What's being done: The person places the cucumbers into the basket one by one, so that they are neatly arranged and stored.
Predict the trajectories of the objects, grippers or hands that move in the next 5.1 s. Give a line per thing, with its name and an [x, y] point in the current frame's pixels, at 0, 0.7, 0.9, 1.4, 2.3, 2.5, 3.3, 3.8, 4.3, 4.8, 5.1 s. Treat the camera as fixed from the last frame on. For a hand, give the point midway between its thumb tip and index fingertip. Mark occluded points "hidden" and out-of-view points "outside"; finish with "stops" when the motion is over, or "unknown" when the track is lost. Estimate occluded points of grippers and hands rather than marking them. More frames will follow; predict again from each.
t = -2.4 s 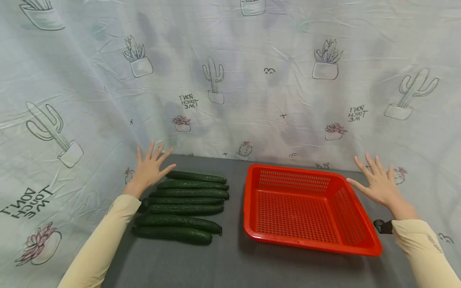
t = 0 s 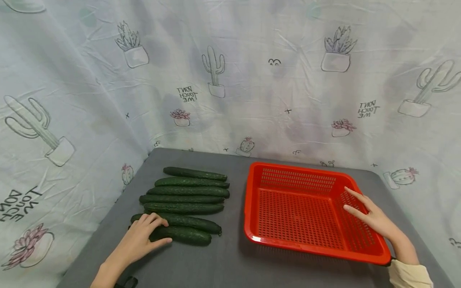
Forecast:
dark green cucumber: [171, 234] [169, 234] [168, 233] [168, 231] [185, 208] [189, 206] [220, 192] [233, 187] [247, 180] [260, 174] [267, 169]
left hand: [166, 238] [165, 237] [165, 236] [167, 232] [185, 211] [191, 206] [219, 195] [232, 188] [247, 181] [261, 175] [268, 171]
right hand: [347, 197] [359, 198] [359, 201] [355, 202] stops

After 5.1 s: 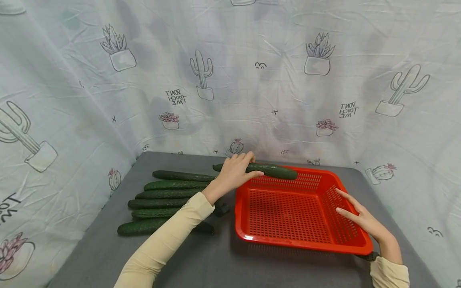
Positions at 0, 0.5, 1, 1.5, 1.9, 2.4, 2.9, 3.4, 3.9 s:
dark green cucumber: [256, 169] [272, 165] [285, 172] [286, 176] [285, 181] [283, 185] [282, 190] stops
left hand: [257, 170] [273, 167] [287, 172] [289, 176] [289, 181] [287, 185] [287, 188] stops

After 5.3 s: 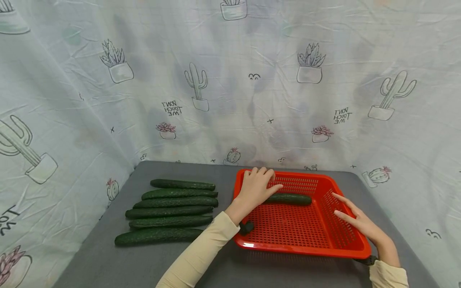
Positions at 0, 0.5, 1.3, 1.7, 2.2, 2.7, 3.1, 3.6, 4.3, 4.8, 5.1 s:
dark green cucumber: [163, 235] [163, 235] [163, 235] [163, 235] [163, 235] [163, 235] [163, 235] [163, 235] [160, 237] [161, 229] [164, 222]
left hand: [276, 186] [267, 187] [243, 195] [227, 204] [207, 219] [181, 231] [165, 238] [161, 240] [159, 241] [160, 233] [164, 226]

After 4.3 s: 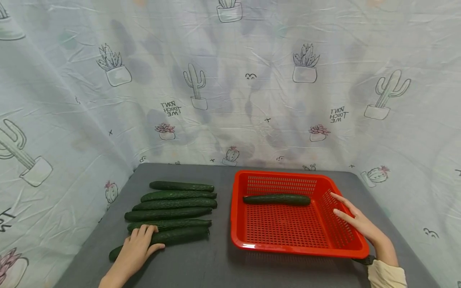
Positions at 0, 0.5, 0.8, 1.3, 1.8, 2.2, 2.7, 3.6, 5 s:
dark green cucumber: [159, 238] [160, 230] [162, 223] [168, 209] [180, 197] [191, 190] [208, 188] [245, 184] [290, 184]
left hand: [158, 243] [159, 235] [162, 228] [168, 213] [180, 201] [192, 193] [210, 189] [245, 185] [288, 184]

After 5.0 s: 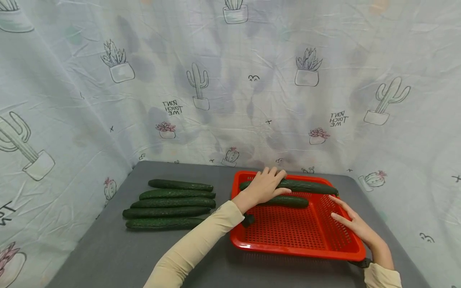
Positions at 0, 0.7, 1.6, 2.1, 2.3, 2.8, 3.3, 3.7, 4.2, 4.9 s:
dark green cucumber: [290, 186] [289, 192] [285, 200] [281, 205] [281, 205] stops
left hand: [287, 186] [286, 192] [286, 201] [283, 204] [283, 206] [281, 208] [280, 204] [282, 196] [282, 191] [266, 189]

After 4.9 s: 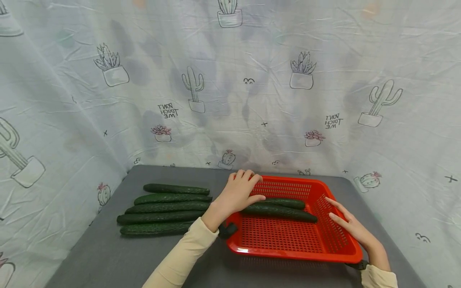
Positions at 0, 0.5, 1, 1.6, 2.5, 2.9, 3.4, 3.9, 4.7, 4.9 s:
dark green cucumber: [163, 229] [163, 229] [163, 229] [163, 229] [163, 229] [163, 229] [163, 231] [163, 220] [184, 208] [191, 205]
left hand: [262, 192] [244, 195] [224, 201] [193, 217] [169, 232] [170, 233] [169, 234] [168, 221] [189, 209] [195, 206]

